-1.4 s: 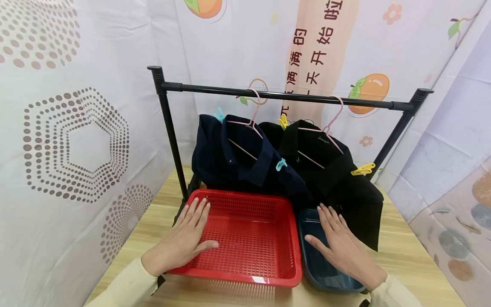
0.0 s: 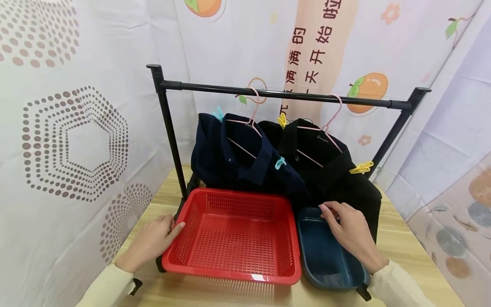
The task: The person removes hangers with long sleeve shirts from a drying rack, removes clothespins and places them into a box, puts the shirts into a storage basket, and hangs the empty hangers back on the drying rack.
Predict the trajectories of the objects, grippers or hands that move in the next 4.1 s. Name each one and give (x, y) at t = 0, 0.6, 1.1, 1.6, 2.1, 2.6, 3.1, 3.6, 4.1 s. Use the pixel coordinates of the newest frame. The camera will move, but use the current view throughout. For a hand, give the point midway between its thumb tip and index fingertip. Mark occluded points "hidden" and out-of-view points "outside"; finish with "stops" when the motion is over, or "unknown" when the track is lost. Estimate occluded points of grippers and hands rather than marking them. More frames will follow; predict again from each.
navy blue shirt: (238, 161) (238, 161) (238, 161) (238, 161) (238, 159) (239, 161) (245, 159) (249, 156) (245, 172)
pink wire hanger: (251, 122) (251, 122) (251, 122) (251, 122) (252, 121) (248, 122) (253, 111) (260, 95) (254, 117)
light blue clothespin: (280, 163) (280, 163) (280, 163) (280, 163) (280, 163) (282, 159) (293, 148) (311, 142) (310, 159)
light blue clothespin: (219, 113) (219, 113) (219, 113) (219, 113) (219, 113) (217, 117) (218, 111) (208, 103) (198, 123)
left hand: (174, 230) (175, 234) (175, 233) (173, 241) stops
right hand: (321, 209) (316, 198) (297, 191) (297, 182) (293, 178) (297, 171) (307, 160) (322, 155) (322, 174)

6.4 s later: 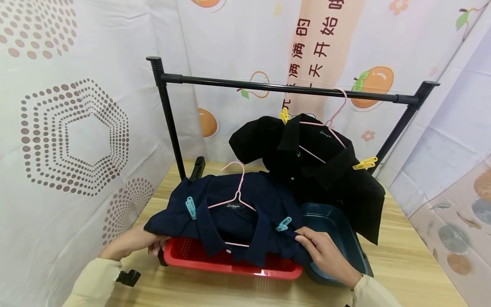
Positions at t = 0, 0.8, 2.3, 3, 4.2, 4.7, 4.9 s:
navy blue shirt: (234, 218) (236, 213) (233, 216) (236, 212) (237, 208) stops
light blue clothespin: (284, 224) (287, 217) (282, 217) (286, 219) (287, 211) (289, 208) (290, 208)
left hand: (161, 244) (172, 213) (179, 226) (180, 221) (185, 216) stops
right hand: (294, 241) (298, 232) (296, 228) (298, 224) (287, 216) (290, 211) (291, 211)

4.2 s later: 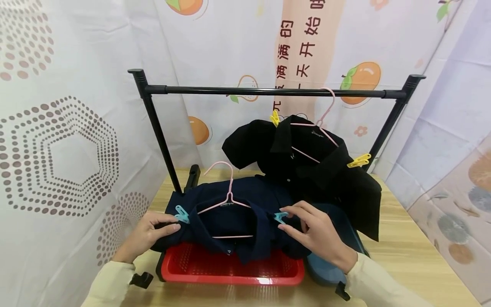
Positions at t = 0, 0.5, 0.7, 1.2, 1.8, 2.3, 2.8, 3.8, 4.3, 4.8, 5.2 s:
light blue clothespin: (280, 217) (283, 213) (284, 213) (284, 215) (283, 215) (284, 219) (286, 217) (298, 216) (305, 216) (310, 215) (318, 216)
right hand: (280, 223) (284, 217) (285, 217) (285, 219) (285, 219) (286, 221) (292, 219) (305, 217) (311, 217) (315, 217) (323, 217)

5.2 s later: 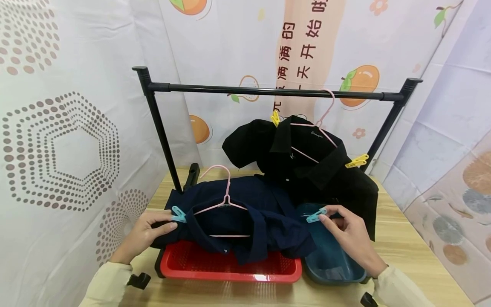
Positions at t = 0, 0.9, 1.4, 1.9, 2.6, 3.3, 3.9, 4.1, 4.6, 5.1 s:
light blue clothespin: (316, 216) (330, 227) (331, 235) (332, 246) (327, 258) (327, 257) (327, 257) (327, 257) (327, 257) hidden
right hand: (322, 217) (334, 228) (332, 237) (329, 247) (329, 254) (317, 232) (301, 222) (293, 220) (261, 220) (237, 219)

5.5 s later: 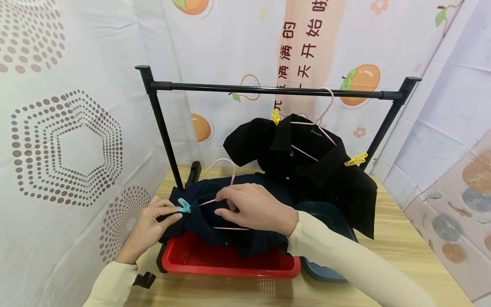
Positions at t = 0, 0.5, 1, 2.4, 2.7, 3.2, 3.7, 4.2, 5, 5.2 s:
navy blue shirt: (227, 222) (228, 225) (227, 233) (228, 238) (227, 238) (226, 236) (227, 235) (226, 233) (224, 224) (225, 222)
pink wire hanger: (232, 183) (233, 175) (231, 189) (229, 192) (229, 193) (230, 185) (230, 182) (229, 183) (229, 183) (228, 188)
light blue clothespin: (184, 206) (184, 206) (183, 204) hidden (176, 210) (188, 205) (196, 210) (204, 210) (216, 207) (221, 206)
right hand: (214, 209) (188, 207) (177, 213) (176, 213) (172, 218) (182, 214) (192, 215) (200, 214) (215, 209) (220, 208)

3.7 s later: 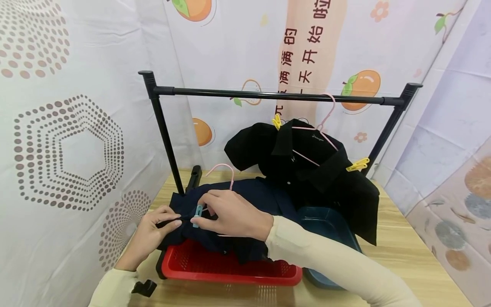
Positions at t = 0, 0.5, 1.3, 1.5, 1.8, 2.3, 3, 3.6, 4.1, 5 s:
navy blue shirt: (228, 240) (227, 238) (226, 229) (226, 227) (224, 223) (228, 219) stops
pink wire hanger: (231, 187) (230, 188) (230, 187) (229, 192) (228, 197) stops
light blue clothespin: (198, 215) (206, 215) (219, 212) (224, 211) (231, 211) (243, 209) (267, 207) (274, 207) (283, 210) (300, 210)
right hand: (193, 219) (202, 219) (217, 214) (222, 213) (230, 213) (243, 213) (268, 211) (278, 210) (286, 213) (305, 214)

